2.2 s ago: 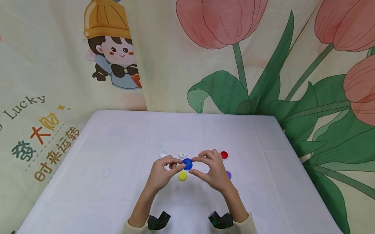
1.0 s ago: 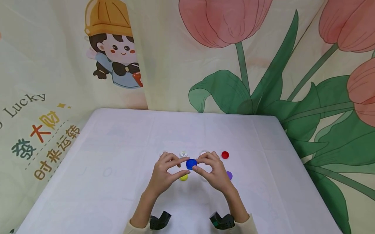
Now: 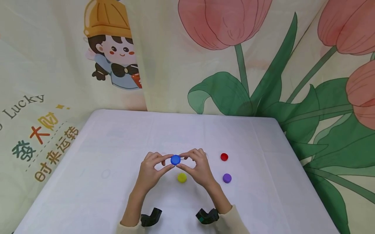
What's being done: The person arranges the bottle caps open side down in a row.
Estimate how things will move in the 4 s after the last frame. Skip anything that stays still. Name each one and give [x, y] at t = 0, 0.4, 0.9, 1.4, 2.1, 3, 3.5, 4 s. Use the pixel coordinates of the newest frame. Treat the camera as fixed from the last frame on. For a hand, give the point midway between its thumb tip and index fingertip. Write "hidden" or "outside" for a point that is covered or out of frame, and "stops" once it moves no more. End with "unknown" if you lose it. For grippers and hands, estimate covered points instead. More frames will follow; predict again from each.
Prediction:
blue bottle cap: [175, 160] [162, 168] [161, 176] stops
small plain white bottle cap: [163, 156] [163, 156] [163, 156] [163, 156] [163, 156] [164, 152] [174, 147] [185, 157]
left hand: [164, 161] [152, 168] [151, 176] [150, 176] [149, 151] [154, 152] [162, 148] [173, 158]
right hand: [169, 160] [156, 168] [155, 175] [156, 175] [162, 144] [158, 151] [167, 147] [179, 157]

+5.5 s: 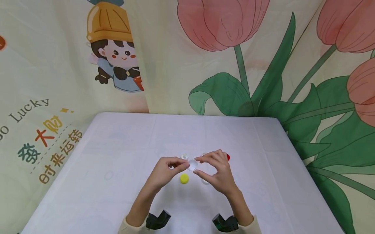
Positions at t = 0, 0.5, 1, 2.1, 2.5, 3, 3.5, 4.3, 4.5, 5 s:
small plain white bottle cap: [193, 164] [194, 165] [192, 163] [193, 166] [195, 165] [195, 164] [186, 152] [169, 151] [168, 155] [167, 155]
left hand: [180, 164] [181, 165] [180, 162] [182, 165] [183, 164] [182, 165] [174, 153] [158, 151] stops
right hand: [186, 165] [186, 165] [187, 165] [187, 164] [189, 164] [187, 165] [179, 153] [162, 151] [162, 154] [165, 154]

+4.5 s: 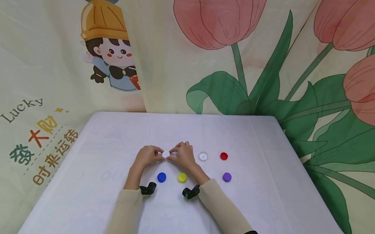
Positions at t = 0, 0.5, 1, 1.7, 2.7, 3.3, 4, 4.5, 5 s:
white bottle cap with printed code: [182, 156] [182, 156] [182, 156] [184, 152] [193, 157] stops
left hand: [155, 154] [157, 153] [172, 152] [175, 152] [182, 158] stops
right hand: [159, 154] [162, 153] [175, 153] [177, 152] [186, 157] [187, 158] stops

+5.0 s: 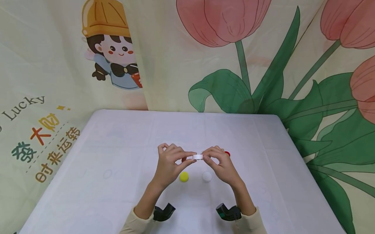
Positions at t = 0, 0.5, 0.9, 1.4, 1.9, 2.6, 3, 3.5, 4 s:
white bottle cap with printed code: [197, 157] [198, 158] [198, 158] [198, 155] [193, 143] [186, 152] [184, 155] stops
left hand: [186, 156] [186, 157] [187, 157] [186, 156] [181, 146] [175, 152] [174, 155] [177, 151] [189, 149]
right hand: [192, 158] [191, 158] [191, 158] [190, 155] [186, 144] [178, 151] [177, 154] [180, 152] [194, 147]

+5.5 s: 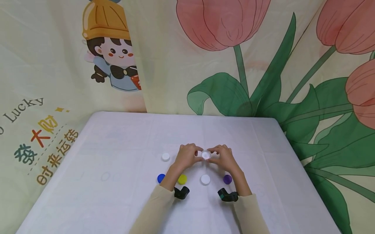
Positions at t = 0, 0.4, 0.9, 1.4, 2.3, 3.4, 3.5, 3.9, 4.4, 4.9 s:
wide white bottle cap: [206, 155] [207, 149] [207, 156] [206, 157] [205, 157] [206, 160] [206, 160] [207, 156] [207, 156] [207, 145]
left hand: [194, 154] [195, 149] [194, 156] [192, 155] [192, 157] [193, 160] [193, 160] [193, 157] [195, 156] [196, 146]
right hand: [197, 154] [199, 149] [199, 155] [198, 158] [197, 157] [199, 159] [199, 159] [200, 156] [200, 155] [201, 146]

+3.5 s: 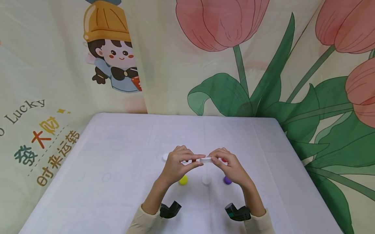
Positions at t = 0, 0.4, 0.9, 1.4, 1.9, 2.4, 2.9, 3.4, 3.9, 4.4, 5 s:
wide white bottle cap: [206, 159] [207, 156] [207, 155] [208, 145] [205, 156] [205, 158] hidden hidden hidden hidden hidden
left hand: [193, 159] [193, 156] [195, 156] [196, 146] [194, 156] [193, 159] [203, 153] [213, 155] [211, 160] [215, 154] [206, 158]
right hand: [199, 159] [200, 156] [200, 155] [201, 146] [198, 156] [198, 158] [206, 150] [218, 151] [215, 159] [217, 154] [211, 158]

